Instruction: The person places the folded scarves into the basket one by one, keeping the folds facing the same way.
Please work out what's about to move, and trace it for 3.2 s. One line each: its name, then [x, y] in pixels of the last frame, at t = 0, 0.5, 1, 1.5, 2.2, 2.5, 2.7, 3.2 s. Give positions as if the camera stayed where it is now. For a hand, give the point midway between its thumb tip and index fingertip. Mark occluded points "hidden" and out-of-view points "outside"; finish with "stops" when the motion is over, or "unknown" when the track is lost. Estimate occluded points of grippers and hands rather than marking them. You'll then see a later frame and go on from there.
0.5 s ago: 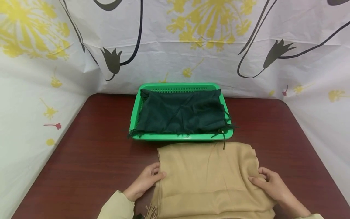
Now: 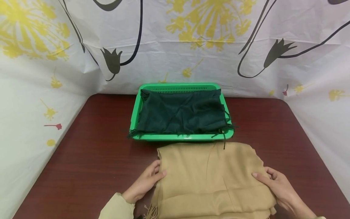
beige folded fringed scarf: [212, 182] [212, 185] [212, 186] [211, 184] [208, 177] [206, 169] [204, 164] hidden
left hand: [171, 166] [168, 168] [164, 171] [153, 176] [144, 167] [141, 158] [139, 154] unknown
right hand: [257, 175] [263, 175] [268, 176] [273, 175] [278, 165] [278, 155] [276, 149] unknown

